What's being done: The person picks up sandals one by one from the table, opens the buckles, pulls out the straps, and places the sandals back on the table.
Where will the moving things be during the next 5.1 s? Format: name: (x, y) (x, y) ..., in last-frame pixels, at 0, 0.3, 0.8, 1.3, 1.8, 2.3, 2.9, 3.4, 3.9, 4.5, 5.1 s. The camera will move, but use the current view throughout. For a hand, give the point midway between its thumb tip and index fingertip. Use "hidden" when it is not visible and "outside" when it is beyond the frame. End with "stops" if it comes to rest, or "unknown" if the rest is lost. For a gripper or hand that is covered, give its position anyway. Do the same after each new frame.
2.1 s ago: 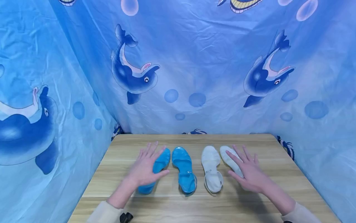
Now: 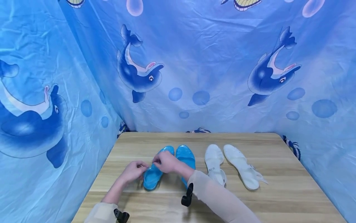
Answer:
right hand: (149, 165) (148, 169) (146, 171) (147, 173) (148, 173) (147, 174) stops

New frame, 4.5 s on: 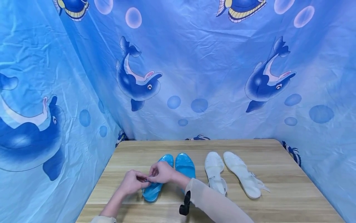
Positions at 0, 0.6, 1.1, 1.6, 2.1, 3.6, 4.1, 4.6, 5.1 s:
left hand: (146, 183) (146, 183) (146, 183) (146, 183) (146, 183) (146, 183) (142, 171) (147, 178) (148, 180)
right hand: (145, 180) (144, 181) (147, 181) (146, 181) (145, 181) (148, 180) (141, 173) (147, 179) (149, 182)

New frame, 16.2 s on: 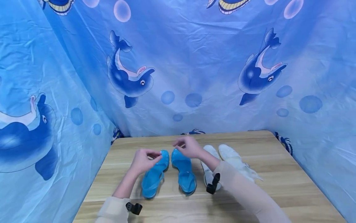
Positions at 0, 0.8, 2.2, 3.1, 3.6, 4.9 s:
left hand: (159, 157) (183, 172) (186, 176) stops
right hand: (170, 149) (186, 175) stops

